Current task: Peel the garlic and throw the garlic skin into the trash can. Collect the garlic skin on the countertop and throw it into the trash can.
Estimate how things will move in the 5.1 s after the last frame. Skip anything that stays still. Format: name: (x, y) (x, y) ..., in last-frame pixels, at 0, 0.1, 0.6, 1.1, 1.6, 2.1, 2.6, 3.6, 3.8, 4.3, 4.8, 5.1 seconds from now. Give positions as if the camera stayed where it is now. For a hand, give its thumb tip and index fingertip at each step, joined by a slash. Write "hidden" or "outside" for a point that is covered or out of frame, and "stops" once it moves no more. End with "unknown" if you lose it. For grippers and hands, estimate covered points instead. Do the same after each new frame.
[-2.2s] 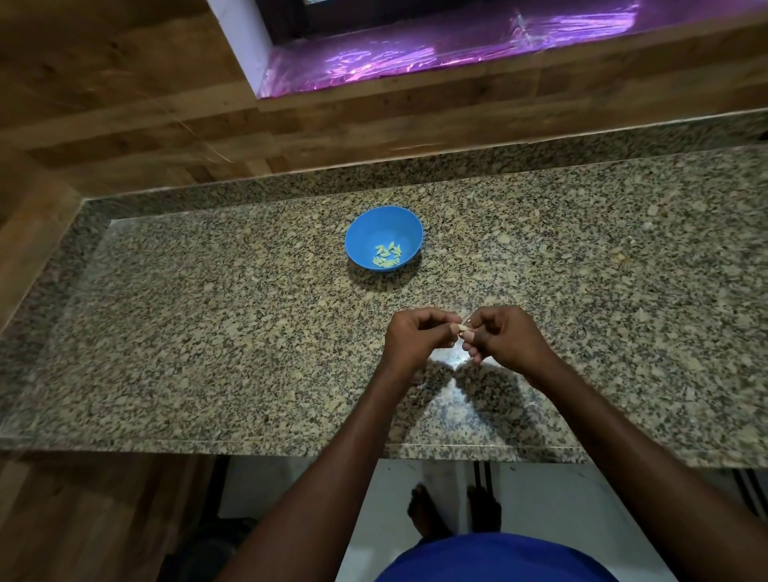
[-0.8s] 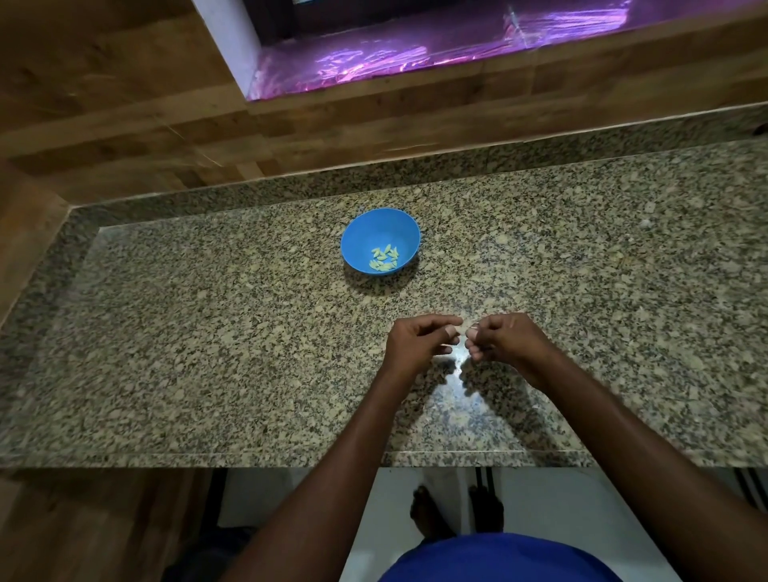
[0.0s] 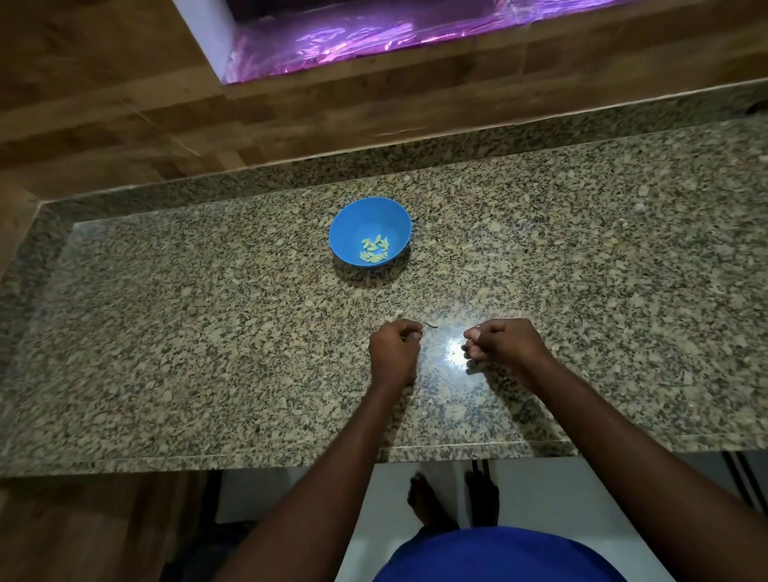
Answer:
bits of garlic skin: (472, 338) (470, 342) (486, 357) (533, 370) (472, 390) (246, 506) outside (221, 567) hidden hidden hidden hidden
left hand: (413, 334)/(420, 327) (419, 343)/(422, 336) (439, 369)/(452, 369) (498, 385)/(503, 387) (413, 395)/(417, 398) (206, 539)/(204, 534) outside outside outside outside (158, 530)/(168, 536) (366, 387)/(378, 389)
right hand: (472, 340)/(470, 345) (471, 345)/(471, 348) (489, 358)/(487, 365) (533, 376)/(530, 378) (475, 396)/(475, 399) (246, 506)/(242, 512) outside (211, 565)/(222, 545) (202, 560)/(213, 550) outside (210, 489)/(202, 513) (418, 367)/(404, 385)

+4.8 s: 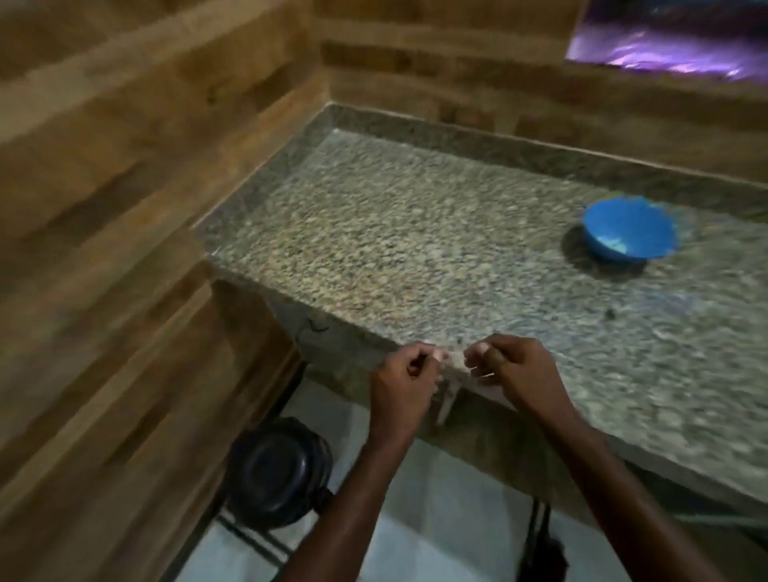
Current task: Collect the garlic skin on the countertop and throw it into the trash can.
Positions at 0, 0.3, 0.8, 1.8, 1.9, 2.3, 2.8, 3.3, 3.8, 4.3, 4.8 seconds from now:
garlic clove: hidden hidden hidden hidden (674, 309) (645, 229) hidden hidden hidden hidden hidden
garlic clove: hidden hidden hidden hidden hidden (620, 310) (654, 320) (648, 322) (698, 340) stops
garlic skin and stem scraps: hidden hidden hidden hidden hidden (608, 317) (634, 324) (603, 313) (611, 314) stops
left hand: (436, 353)/(447, 361) (665, 334)/(675, 341) (715, 386)/(692, 351) (627, 341)/(626, 335) (616, 337)/(617, 328) (631, 316)/(619, 299) (645, 321)/(644, 321) (611, 313)/(615, 301) (687, 337)/(691, 340) (664, 366)/(663, 336) (659, 359)/(654, 331)
right hand: (483, 347)/(470, 361) (722, 342)/(702, 351) (756, 370)/(767, 352) (669, 331)/(680, 335) (679, 310)/(683, 314) (648, 223)/(647, 217) (664, 328)/(661, 325) (660, 327)/(658, 326) (702, 343)/(706, 348) (699, 343)/(711, 348) (703, 350)/(709, 356)

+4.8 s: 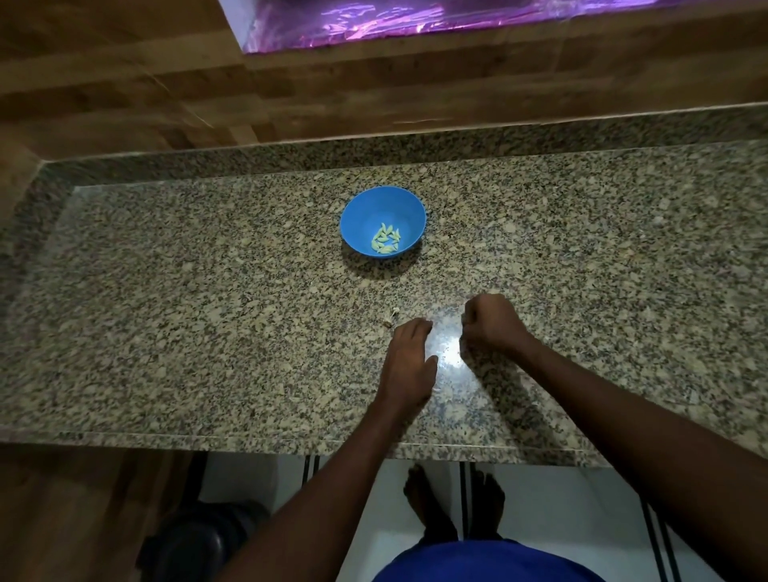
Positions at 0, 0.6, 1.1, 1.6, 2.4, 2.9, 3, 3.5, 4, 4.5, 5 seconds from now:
garlic clove: (467, 314) (472, 331) (475, 328) (475, 334) (481, 333) (479, 327) (477, 325) (486, 325) (483, 325) (486, 322) (479, 322)
left hand: (432, 356)/(428, 324) (466, 331)/(463, 333) (470, 333)/(469, 332) (472, 332)/(468, 332) (472, 331)/(473, 330) (471, 334)/(470, 331) (471, 332)/(473, 333) (464, 331)/(472, 324) (479, 323)/(478, 324) (480, 322)/(479, 319) (476, 321)/(473, 322)
right hand: (470, 327)/(475, 332) (475, 334)/(481, 344) (485, 331)/(484, 337) (478, 335)/(485, 347) (489, 336)/(486, 344) (488, 329)/(500, 337) (490, 330)/(500, 338) (488, 328)/(493, 328) (487, 333)/(488, 337) (490, 331)/(486, 332) (486, 322)/(495, 329)

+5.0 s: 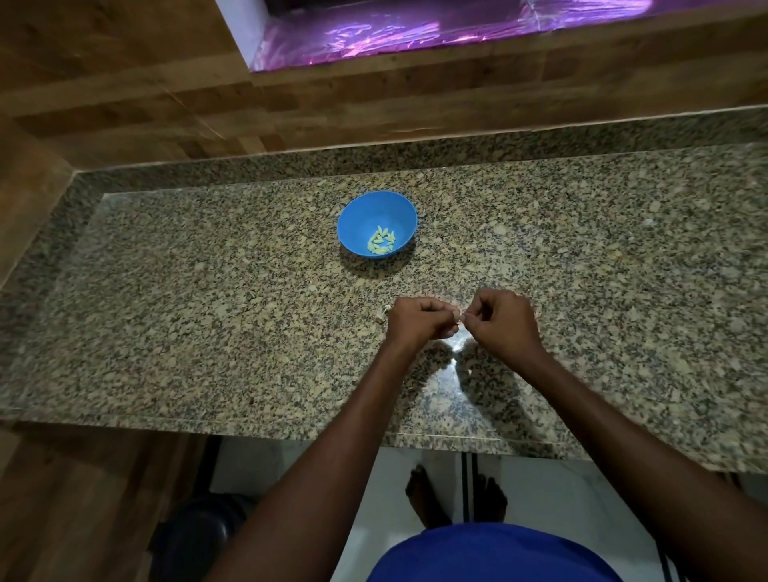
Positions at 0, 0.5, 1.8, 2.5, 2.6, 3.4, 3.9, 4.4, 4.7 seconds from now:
garlic clove: (460, 317) (456, 317) (453, 317) (427, 304) (425, 305) hidden hidden hidden hidden
left hand: (457, 316)/(454, 317) (454, 322)/(453, 313) (454, 316)/(449, 316) (430, 307)/(435, 302) (427, 308)/(430, 301) (457, 370)/(451, 356) (438, 372)/(447, 372) (437, 387)/(433, 368) (392, 341)/(400, 336)
right hand: (466, 317)/(474, 324) (474, 321)/(468, 327) (452, 320)/(458, 325) (472, 334)/(469, 336) (474, 336)/(470, 336) (493, 365)/(495, 361) (492, 359)/(486, 364) (474, 338)/(473, 340) (460, 349)/(454, 356)

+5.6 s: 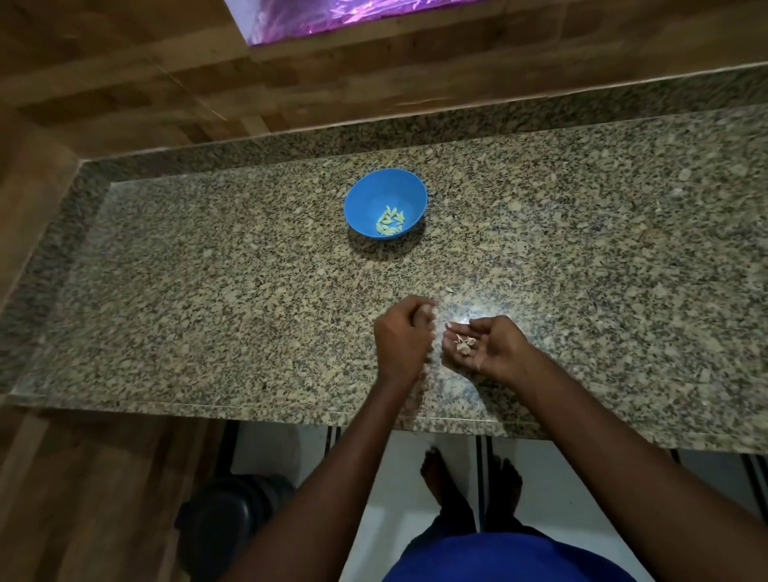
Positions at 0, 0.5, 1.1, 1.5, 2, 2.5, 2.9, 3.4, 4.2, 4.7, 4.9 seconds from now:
garlic skin and stem scraps: (464, 344) (512, 354) (566, 368) (571, 376) (586, 374) (577, 374) (549, 436) (530, 475) (497, 458) (509, 457) (511, 460)
left hand: (420, 309)/(431, 304) (467, 345)/(459, 315) (541, 305)/(535, 277) (565, 333)/(573, 329) (581, 307)/(585, 289) (600, 300)/(597, 274) (613, 314)/(612, 313) (547, 396)/(538, 387) (518, 355)/(516, 341) (488, 392)/(499, 387) (551, 376)/(547, 358)
right hand: (470, 326)/(447, 330) (514, 334)/(491, 340) (569, 350)/(547, 350) (572, 354)/(555, 354) (589, 351)/(562, 357) (580, 351)/(554, 357) (557, 411)/(531, 422) (548, 458)/(513, 459) (512, 428)/(479, 446) (504, 427)/(472, 443) (504, 434)/(474, 441)

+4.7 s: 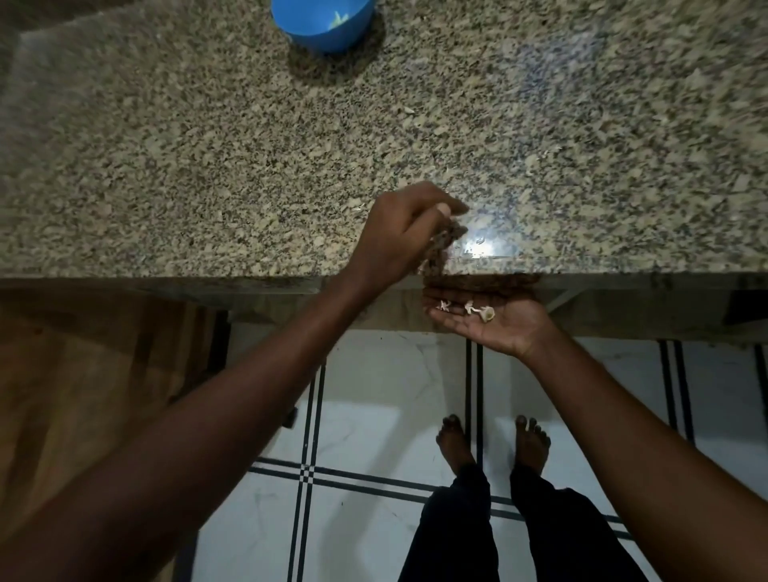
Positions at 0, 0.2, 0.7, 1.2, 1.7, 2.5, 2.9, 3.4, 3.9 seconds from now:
left hand: (440, 208)/(459, 209) (527, 187)/(527, 177) (479, 246)/(485, 253) (448, 261)/(458, 263) (453, 246)/(461, 237) (421, 274)/(430, 250) (472, 251)/(476, 242) (345, 212)/(354, 199) (393, 273)/(420, 253)
right hand: (471, 277)/(430, 292) (469, 282)/(432, 290) (470, 295)/(436, 292) (479, 266)/(435, 285) (495, 222)/(429, 280) (472, 240)/(427, 286) (512, 218)/(434, 270) (509, 218)/(430, 295) (503, 219)/(430, 292)

